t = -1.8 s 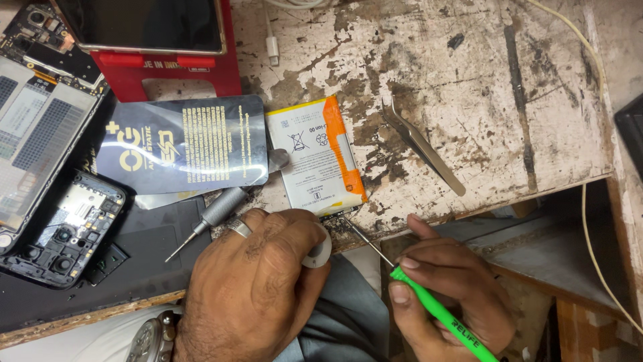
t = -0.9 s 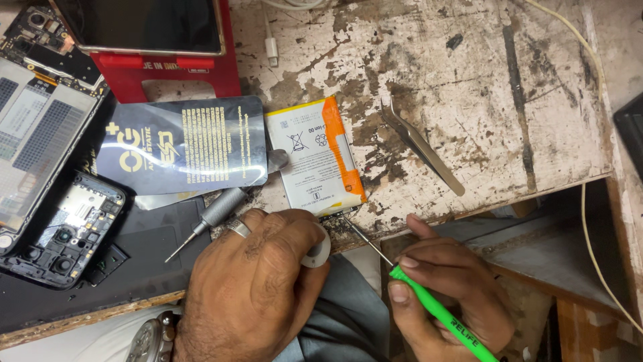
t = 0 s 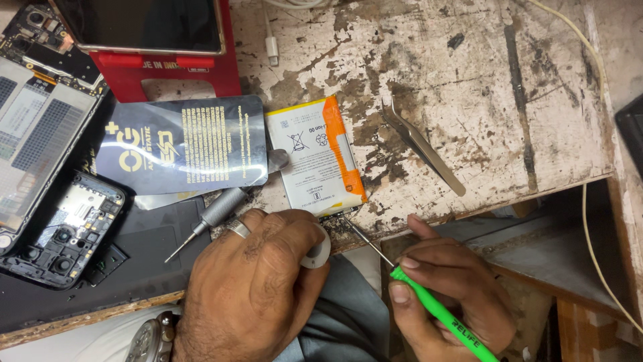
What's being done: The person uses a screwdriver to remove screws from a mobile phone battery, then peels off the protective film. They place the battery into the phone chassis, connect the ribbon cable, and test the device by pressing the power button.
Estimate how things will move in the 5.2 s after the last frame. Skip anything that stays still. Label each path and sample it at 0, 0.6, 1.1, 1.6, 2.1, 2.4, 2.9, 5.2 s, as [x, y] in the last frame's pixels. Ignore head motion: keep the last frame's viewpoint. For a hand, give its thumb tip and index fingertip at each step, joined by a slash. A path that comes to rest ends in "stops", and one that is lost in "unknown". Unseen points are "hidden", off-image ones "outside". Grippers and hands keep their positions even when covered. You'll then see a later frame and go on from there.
green-handled soldering iron: [427, 300] [427, 299] [425, 300] [428, 300] [428, 301] [429, 303] [492, 315] outside
small white solder spool: [318, 248] [317, 249] [317, 251] [318, 250] [318, 251] [317, 251] [325, 287] hidden
left hand: [321, 255]/[309, 228] [322, 255]/[309, 227] [321, 255]/[309, 227] [322, 255]/[310, 228] [321, 255]/[308, 227] [320, 256]/[308, 229] [340, 319]/[316, 269] outside
right hand: [393, 275]/[411, 265] [394, 275]/[412, 265] [392, 276]/[411, 265] [395, 274]/[412, 265] [394, 275]/[412, 266] [398, 281]/[415, 273] [436, 300]/[470, 278] outside

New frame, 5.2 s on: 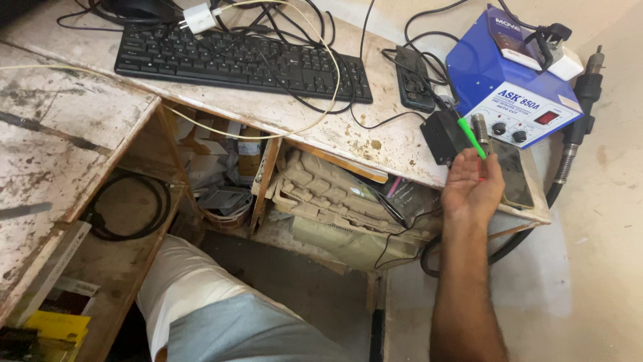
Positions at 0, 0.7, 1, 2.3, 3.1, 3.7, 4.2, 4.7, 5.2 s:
phone battery with orange tab: outside outside outside outside outside outside [21, 349] [16, 360] outside
left hand: [89, 117]/[72, 87] [44, 117]/outside unknown
right hand: [494, 155]/[483, 155] [443, 148]/[443, 147] [232, 168]/[235, 159] outside outside outside outside outside outside

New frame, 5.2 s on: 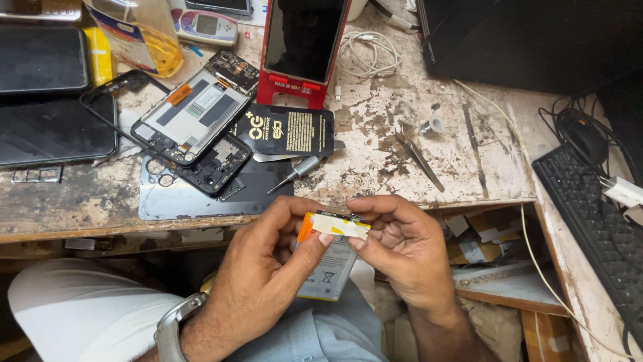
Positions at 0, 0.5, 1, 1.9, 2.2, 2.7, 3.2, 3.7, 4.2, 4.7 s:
phone battery with orange tab: [331, 254] [328, 257] [327, 253] [326, 241] [326, 240] [325, 240] [322, 233] [326, 228] [321, 220] [317, 214]
left hand: [326, 240]/[321, 220] [323, 238]/[319, 223] [318, 237]/[317, 223] [325, 239]/[323, 228] [321, 237]/[326, 223] [325, 241]/[320, 224] [317, 237]/[316, 216] [313, 230]/[312, 213] [313, 226]/[309, 214] [310, 215]/[301, 207]
right hand: [354, 239]/[352, 204] [351, 246]/[349, 213] [356, 243]/[362, 212] [350, 228]/[348, 225] [344, 230]/[352, 215] [338, 232]/[345, 222] [345, 236]/[349, 221] [355, 224]/[355, 216] [347, 222]/[350, 213] [333, 210]/[343, 201]

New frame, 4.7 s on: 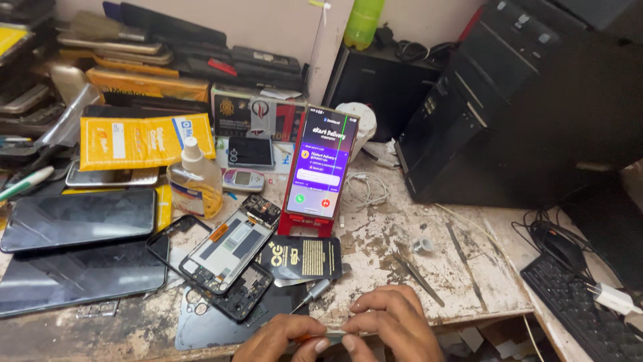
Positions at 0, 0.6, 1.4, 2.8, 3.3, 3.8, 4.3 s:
phone battery with orange tab: [330, 340] [324, 315] [341, 337] outside outside outside [311, 361]
left hand: [322, 340]/[313, 332] [333, 354]/[333, 351] [330, 333]/[325, 303] [307, 330]/[309, 322] [297, 335]/[298, 329] [301, 342]/[303, 335] [299, 339]/[298, 328]
right hand: [345, 336]/[354, 326] [359, 361]/[349, 320] [364, 318]/[353, 304] [337, 293]/[333, 276] [309, 250]/[325, 241] [296, 255]/[313, 241] [310, 261]/[321, 253]

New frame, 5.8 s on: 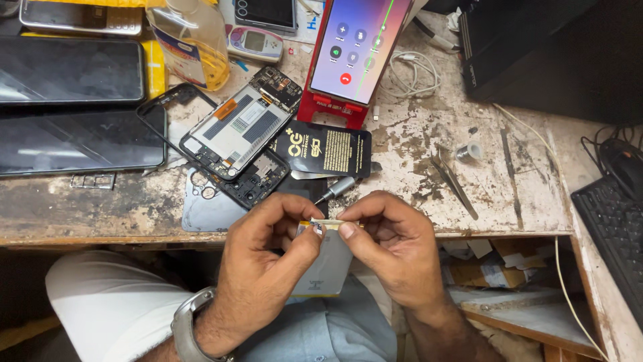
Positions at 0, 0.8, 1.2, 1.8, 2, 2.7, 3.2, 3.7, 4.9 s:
phone battery with orange tab: [323, 258] [337, 252] [344, 253] [370, 263] [358, 250] [353, 251] [349, 258] [341, 260] [345, 246]
left hand: [316, 233]/[318, 221] [336, 245]/[335, 228] [343, 267]/[346, 241] [373, 271]/[370, 234] [365, 258]/[358, 226] [343, 239]/[339, 209] [338, 241]/[337, 216] [332, 234]/[333, 213] [332, 228]/[331, 224]
right hand: [348, 230]/[347, 217] [364, 225]/[367, 214] [383, 246]/[390, 228] [410, 206]/[377, 191] [423, 213]/[394, 183] [387, 218]/[395, 190] [379, 226]/[372, 209] [374, 234]/[361, 221] [367, 239]/[372, 225]

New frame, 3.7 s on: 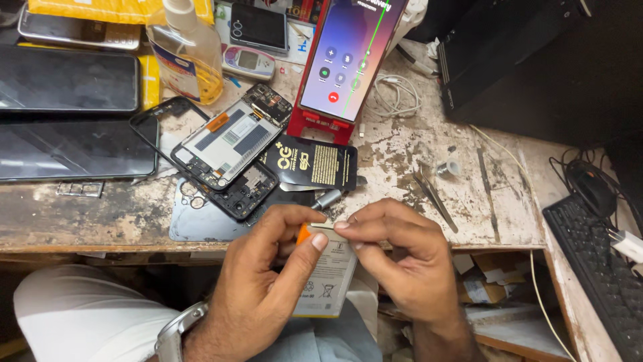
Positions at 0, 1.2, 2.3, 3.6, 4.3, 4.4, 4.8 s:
phone battery with orange tab: [325, 269] [329, 256] [331, 260] [318, 245] [316, 250] [317, 249] [312, 253]
left hand: [318, 243]/[319, 223] [317, 237]/[316, 234] [314, 242]/[315, 232] [305, 238]/[308, 229] [298, 242]/[299, 228] [299, 241]/[299, 228] [286, 236]/[292, 224]
right hand: [357, 245]/[345, 232] [351, 250]/[356, 235] [347, 243]/[349, 239] [333, 240]/[337, 235] [336, 246]/[334, 235] [336, 246]/[335, 233] [356, 275]/[337, 231]

